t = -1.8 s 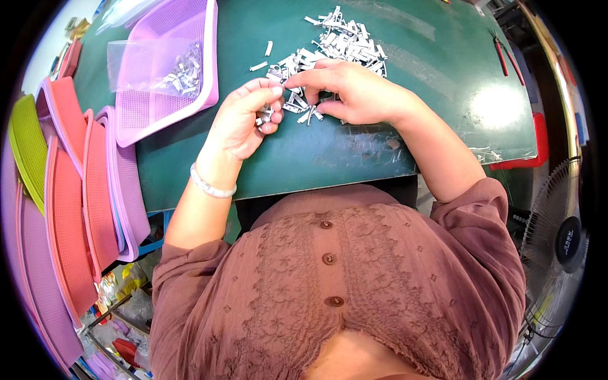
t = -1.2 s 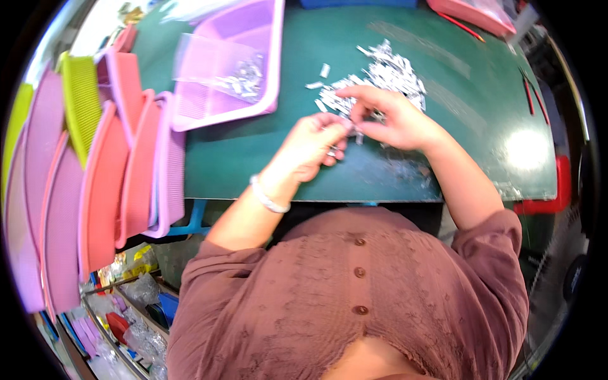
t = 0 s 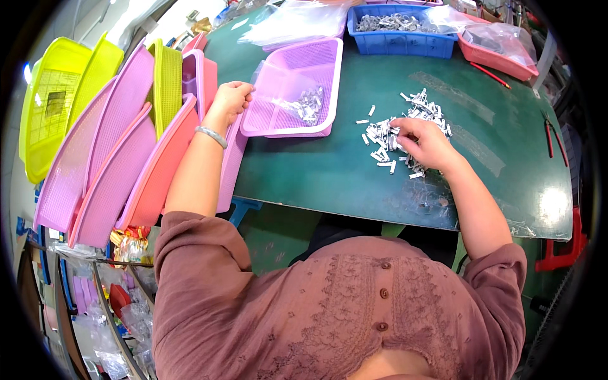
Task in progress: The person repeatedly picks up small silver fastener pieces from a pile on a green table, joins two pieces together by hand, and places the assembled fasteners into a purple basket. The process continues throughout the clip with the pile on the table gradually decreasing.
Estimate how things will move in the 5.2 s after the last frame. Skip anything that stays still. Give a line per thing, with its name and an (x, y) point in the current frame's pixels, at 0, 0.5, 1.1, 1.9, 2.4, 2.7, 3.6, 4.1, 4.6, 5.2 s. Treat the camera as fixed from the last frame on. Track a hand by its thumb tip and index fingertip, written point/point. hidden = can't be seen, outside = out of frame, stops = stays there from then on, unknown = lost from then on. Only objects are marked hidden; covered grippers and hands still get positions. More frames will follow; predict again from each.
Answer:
small silver clip: (362, 122) (362, 122) (362, 122) (362, 122) (362, 122) (371, 121) (396, 122) (395, 127) stops
left hand: (255, 88)/(255, 92) (270, 73)/(276, 73) (297, 82)/(300, 86) (317, 82)/(301, 83) (284, 60)/(284, 58) (330, 114)/(333, 113) (386, 120)/(390, 120) (386, 125)/(390, 127) stops
right hand: (402, 141)/(394, 126) (406, 135)/(398, 120) (409, 134)/(401, 120) (410, 135)/(403, 120) (374, 118)/(362, 108) (362, 118)/(349, 109) (406, 117)/(401, 105) (404, 122)/(399, 112) stops

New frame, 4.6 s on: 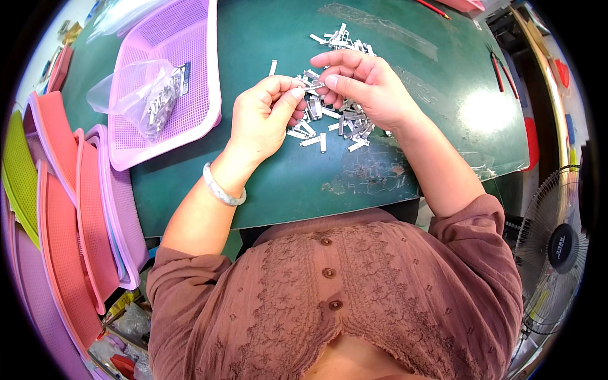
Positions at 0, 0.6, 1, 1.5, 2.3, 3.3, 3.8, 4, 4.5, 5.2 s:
small silver clip: (313, 86) (312, 86) (313, 85) (312, 84) (314, 88) (296, 89) (297, 100) (297, 105) (297, 118) (288, 115)
left hand: (299, 91)/(304, 88) (300, 91)/(304, 88) (300, 90)/(303, 90) (301, 91)/(304, 90) (299, 90)/(303, 87) (291, 87)/(296, 81) (302, 90)/(306, 91) (303, 91)/(309, 91) (303, 92)/(318, 102) (297, 86)/(312, 99)
right hand: (328, 81)/(314, 66) (327, 80)/(315, 64) (328, 80)/(315, 63) (328, 81)/(316, 58) (326, 86)/(316, 55) (332, 76)/(313, 61) (334, 77)/(312, 59) (332, 78)/(311, 54) (326, 83)/(308, 54) (326, 80)/(315, 50)

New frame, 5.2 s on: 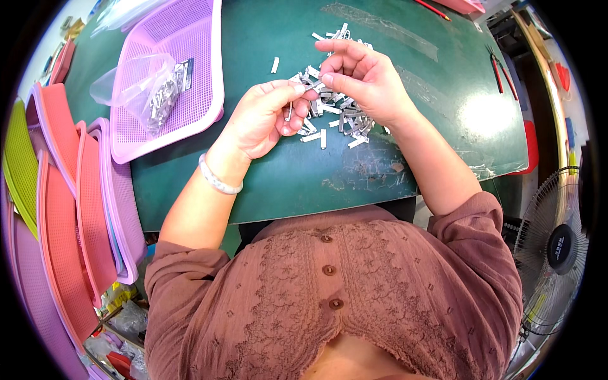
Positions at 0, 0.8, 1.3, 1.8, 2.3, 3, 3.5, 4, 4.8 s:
small silver clip: (289, 111) hidden hidden hidden hidden (285, 97) hidden hidden hidden
small silver clip: (313, 86) (311, 83) (311, 82) (310, 81) (314, 84) (288, 89) hidden hidden hidden
left hand: (299, 82)/(313, 95) (298, 83)/(310, 91) (299, 84)/(311, 89) (300, 85)/(311, 91) (303, 88)/(309, 91) (280, 81)/(288, 74) (290, 82)/(298, 81) stops

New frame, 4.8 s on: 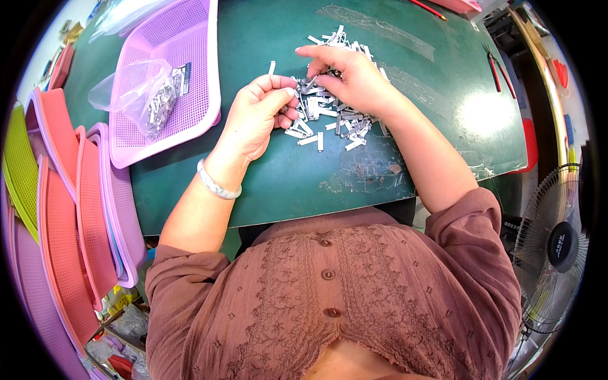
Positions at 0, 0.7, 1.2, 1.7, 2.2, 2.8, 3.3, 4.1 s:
small silver clip: (311, 83) (304, 82) (306, 81) (303, 83) (303, 84) (300, 86) (274, 100) hidden
left hand: (290, 89)/(295, 87) (297, 89)/(301, 88) (294, 88)/(298, 85) (296, 88)/(298, 85) (298, 91)/(298, 84) (295, 89)/(296, 82) (273, 85)/(282, 79) (298, 94)/(302, 96)
right hand: (321, 79)/(300, 52) (322, 79)/(310, 46) (322, 77)/(313, 44) (322, 77)/(311, 48) (321, 81)/(311, 49) (321, 81)/(312, 45) (331, 85)/(307, 63) (326, 90)/(299, 66)

